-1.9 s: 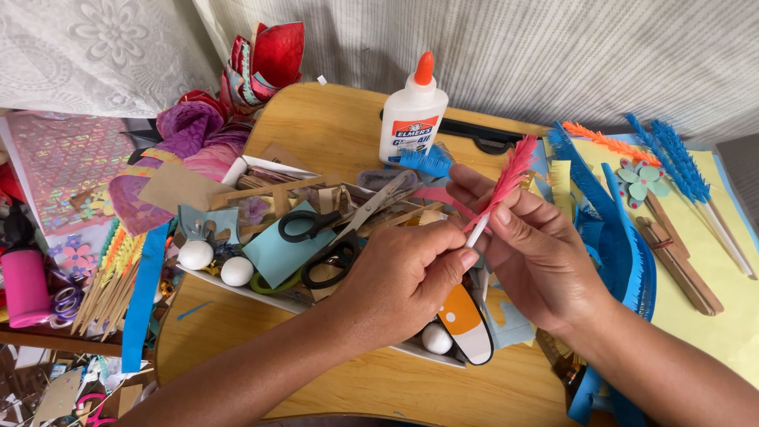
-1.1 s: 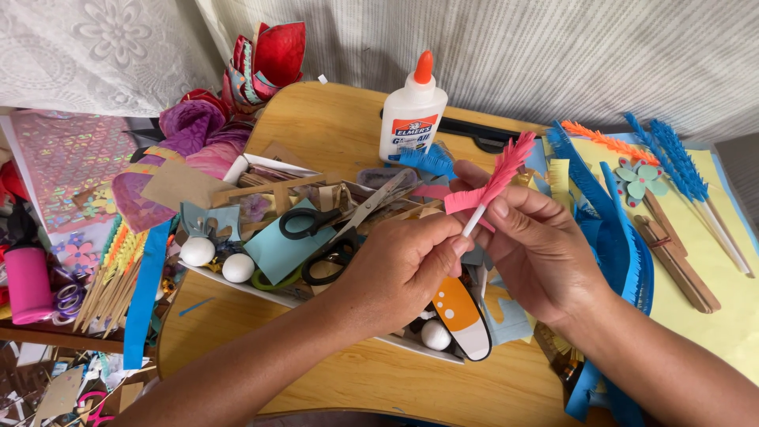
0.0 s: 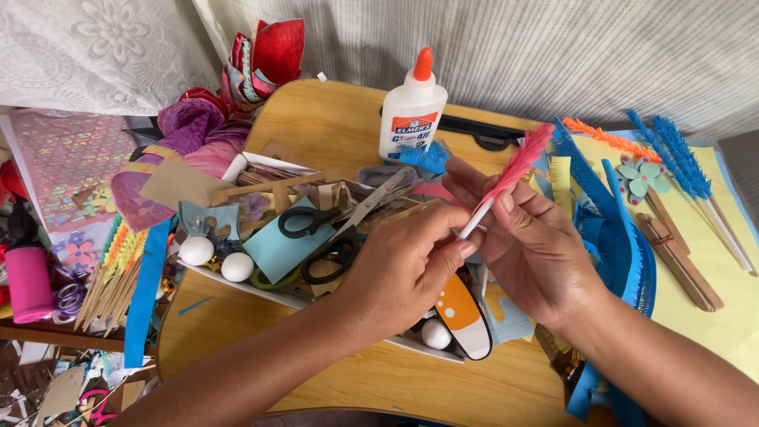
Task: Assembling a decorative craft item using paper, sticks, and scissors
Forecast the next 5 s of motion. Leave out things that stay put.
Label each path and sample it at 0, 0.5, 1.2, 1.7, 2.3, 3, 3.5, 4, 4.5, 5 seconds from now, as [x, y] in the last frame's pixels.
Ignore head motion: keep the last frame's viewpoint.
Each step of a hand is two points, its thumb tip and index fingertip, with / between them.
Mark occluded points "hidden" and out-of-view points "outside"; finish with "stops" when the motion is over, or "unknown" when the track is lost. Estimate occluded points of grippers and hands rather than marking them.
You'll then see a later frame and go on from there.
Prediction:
white stick with pink paper fringe: [508, 179] [508, 181] [516, 187] [518, 189] [517, 190] [517, 192] [512, 184] stops
left hand: [466, 247]/[466, 234] [466, 245]/[460, 246] [465, 248]/[475, 252] [467, 252]/[473, 259] [468, 252]/[481, 253] [471, 254]/[466, 272] [475, 252]/[460, 267] [467, 246]/[470, 260] [470, 250]/[458, 280] [471, 247]/[460, 274]
right hand: [499, 199]/[483, 192] [499, 211]/[474, 191] [502, 219]/[496, 196] [502, 220]/[492, 208] [502, 224]/[486, 208] [502, 228]/[483, 211] [497, 219]/[478, 206] [492, 219]/[470, 206] [497, 223]/[480, 210] [495, 220]/[483, 216]

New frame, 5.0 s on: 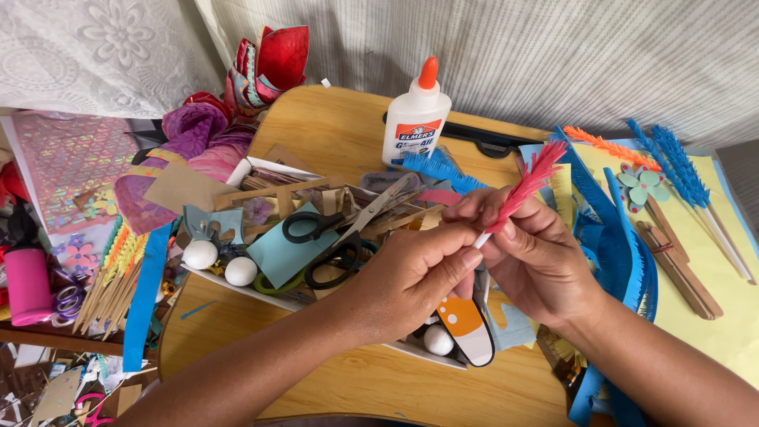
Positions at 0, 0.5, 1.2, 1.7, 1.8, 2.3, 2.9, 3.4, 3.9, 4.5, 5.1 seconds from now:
white stick with pink paper fringe: [519, 193] [514, 186] [516, 187] [518, 184] [517, 184] [512, 182] [513, 183] [510, 181] [509, 183] [503, 185] [504, 186]
left hand: [476, 253]/[465, 280] [471, 247]/[472, 262] [472, 247]/[478, 262] [471, 246]/[482, 218] [469, 244]/[484, 217] [467, 243]/[480, 219] [468, 246]/[475, 228] [466, 243]/[469, 230] [469, 240]/[469, 231] [468, 240]/[466, 235] [473, 250]/[471, 247]
right hand: [500, 227]/[488, 222] [498, 222]/[472, 208] [495, 220]/[471, 204] [497, 216]/[480, 194] [497, 216]/[480, 195] [495, 217]/[492, 201] [495, 220]/[490, 201] [493, 216]/[479, 204] stops

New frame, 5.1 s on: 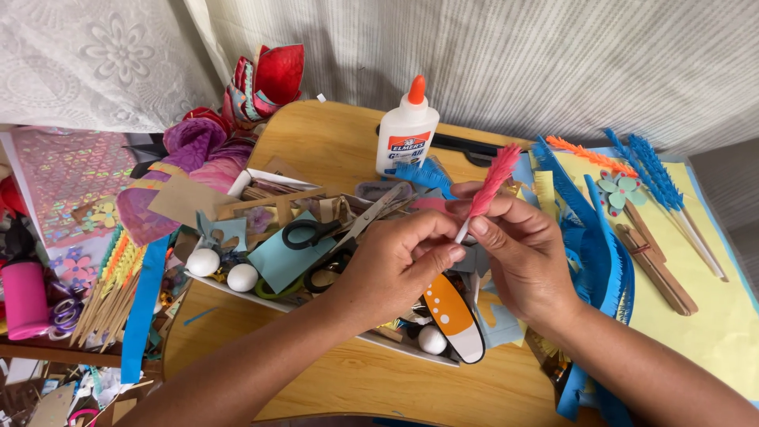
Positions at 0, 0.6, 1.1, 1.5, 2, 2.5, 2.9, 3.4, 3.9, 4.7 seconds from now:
white stick with pink paper fringe: [487, 192] [486, 197] [485, 197] [489, 194] [487, 192] [493, 192] [500, 202] [499, 207] [503, 210] [494, 196]
left hand: [461, 252]/[460, 249] [457, 254]/[463, 252] [462, 255]/[460, 255] [463, 256]/[452, 253] [463, 255]/[449, 251] [451, 241]/[429, 237] [451, 244]/[428, 243] [455, 249]/[435, 246] [456, 248]/[437, 249] [451, 240]/[439, 250]
right hand: [475, 224]/[463, 210] [474, 230]/[460, 218] [476, 230]/[465, 215] [476, 230]/[465, 215] [506, 222]/[483, 158] [544, 187]/[504, 155] [526, 220]/[512, 197] [513, 226]/[504, 211] [517, 226]/[505, 212] [497, 236]/[501, 203]

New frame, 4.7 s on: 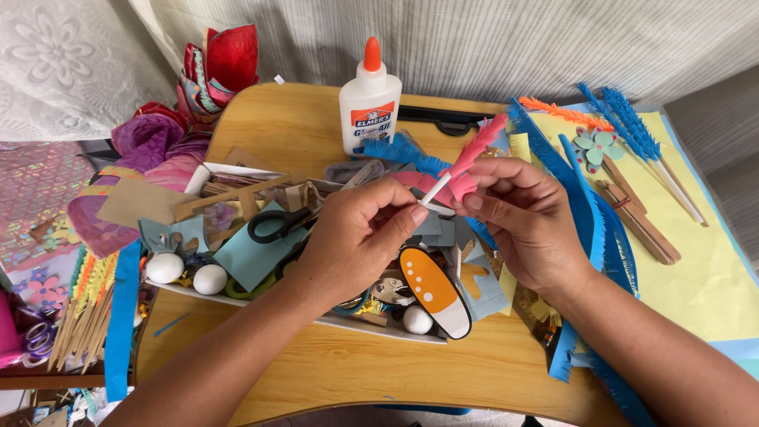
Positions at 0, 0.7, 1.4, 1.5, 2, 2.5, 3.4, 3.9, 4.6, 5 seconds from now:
white stick with pink paper fringe: [464, 160] [460, 148] [472, 178] [471, 178] [458, 188] [459, 191] [471, 193] [449, 208] stops
small pink paper scrap: hidden hidden hidden hidden hidden [434, 235] [419, 237] [411, 254] [399, 282] [399, 282]
left hand: [422, 211]/[412, 224] [415, 203]/[419, 218] [417, 212]/[409, 214] [430, 219]/[428, 194] [428, 213]/[424, 216] [436, 228]/[432, 222] [405, 233]/[407, 229] [444, 226]/[427, 221] [428, 220]/[426, 229] [436, 225]/[433, 226]
right hand: [472, 203]/[472, 168] [458, 214]/[453, 190] [470, 212]/[459, 191] [471, 212]/[459, 194] [452, 234]/[442, 217] [452, 232]/[449, 225] [459, 226]/[475, 193] [444, 248]/[457, 218] [440, 251]/[445, 215] [439, 248]/[438, 219]

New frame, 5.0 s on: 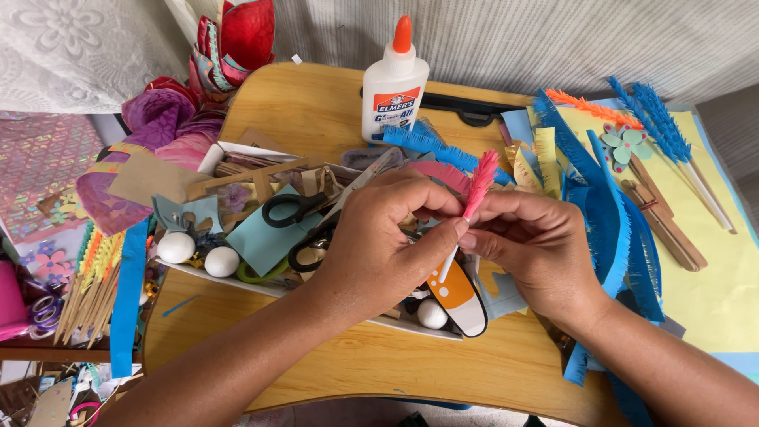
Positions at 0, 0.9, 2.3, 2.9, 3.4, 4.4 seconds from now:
white stick with pink paper fringe: [472, 204] [490, 200] [515, 174] [510, 167] [487, 171] [489, 168]
small white piece of tape: [296, 58] [296, 58] [296, 58] [296, 58] [296, 51] [296, 43]
left hand: [463, 219]/[460, 219] [440, 224]/[473, 213] [464, 234]/[461, 238] [464, 238]/[463, 231] [311, 71]/[318, 77] [280, 38]/[288, 46]
right hand: [460, 243]/[460, 212] [462, 239]/[476, 224] [503, 197]/[481, 192] [497, 199]/[478, 194] [488, 197]/[462, 197] [482, 204]/[464, 195]

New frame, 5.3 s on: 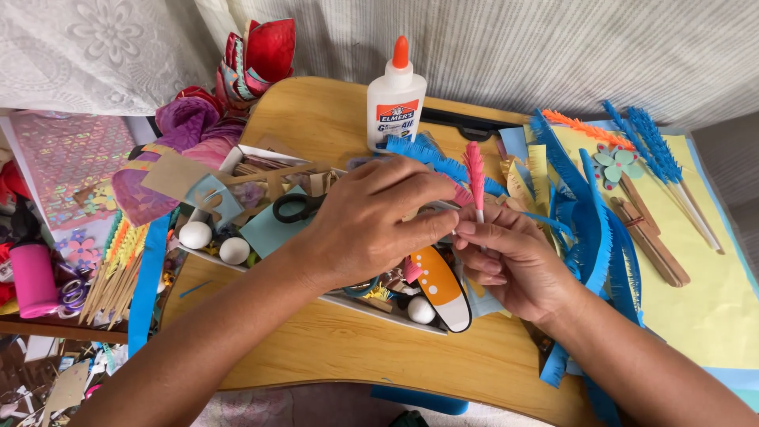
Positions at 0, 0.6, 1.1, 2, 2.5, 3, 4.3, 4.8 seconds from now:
white stick with pink paper fringe: [478, 192] [481, 200] [473, 214] [493, 191] [492, 191] [509, 183] [539, 180] [540, 176]
black-handled scissors: [318, 209] [318, 209] [318, 209] [318, 209] [332, 207] [345, 197] [424, 218] [414, 219]
small white piece of tape: [454, 231] [447, 224] [439, 238] [457, 215] [458, 213] [474, 199] [488, 190] [491, 191]
left hand: [451, 205]/[443, 216] [414, 203]/[412, 209] [429, 227]/[426, 242] [360, 204]/[348, 202] [324, 235]/[318, 197] [305, 229]/[323, 203] [391, 265]/[370, 264] [382, 256]/[376, 254]
right hand: [460, 231]/[461, 238] [457, 233]/[450, 226] [451, 242]/[442, 234] [469, 227]/[463, 220] [466, 221]/[462, 218] [482, 209]/[472, 210] [497, 204]/[489, 213] [501, 203]/[498, 183]

